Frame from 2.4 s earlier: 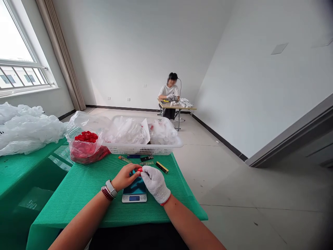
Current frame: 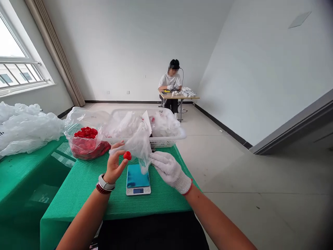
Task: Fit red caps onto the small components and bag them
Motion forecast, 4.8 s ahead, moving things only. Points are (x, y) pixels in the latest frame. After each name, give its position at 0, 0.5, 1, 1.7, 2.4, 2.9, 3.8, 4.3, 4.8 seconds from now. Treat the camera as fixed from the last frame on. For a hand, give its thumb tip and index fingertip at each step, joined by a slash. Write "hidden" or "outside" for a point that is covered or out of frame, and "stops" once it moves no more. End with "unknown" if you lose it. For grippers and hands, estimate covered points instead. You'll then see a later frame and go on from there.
small red-capped component: (127, 156) (140, 164) (129, 154) (155, 195) (149, 179) (145, 182) (146, 183) (152, 177) (157, 171)
small translucent plastic bag: (139, 144) (144, 150) (153, 168) (154, 169) (157, 178) (146, 173) (144, 164) (149, 165) (157, 155)
left hand: (127, 158)/(128, 155) (140, 167)/(141, 163) (130, 157)/(130, 154) (150, 193)/(153, 192) (145, 180)/(146, 175) (140, 165)/(148, 149) (135, 134)/(135, 134) (125, 144)/(149, 133) (153, 167)/(152, 157)
right hand: (156, 165)/(149, 160) (158, 167)/(155, 162) (172, 174)/(170, 184) (167, 174)/(166, 186) (169, 179)/(172, 193) (169, 165)/(173, 178) (156, 155)/(161, 169) (146, 155)/(156, 163) (168, 138)/(168, 147)

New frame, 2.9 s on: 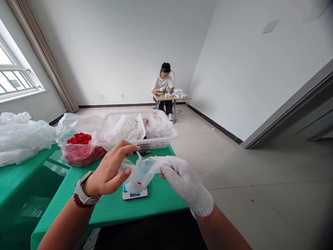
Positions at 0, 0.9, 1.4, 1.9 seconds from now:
small red-capped component: (139, 183) (140, 185) (146, 178) (151, 173)
small translucent plastic bag: (139, 174) (138, 166) (142, 167) (150, 157)
left hand: (133, 167)/(140, 151) (127, 138)/(128, 137) (116, 148)/(140, 135) (148, 169)/(147, 159)
right hand: (162, 165)/(166, 178) (149, 157)/(154, 170) (139, 157)/(149, 165) (159, 140)/(160, 148)

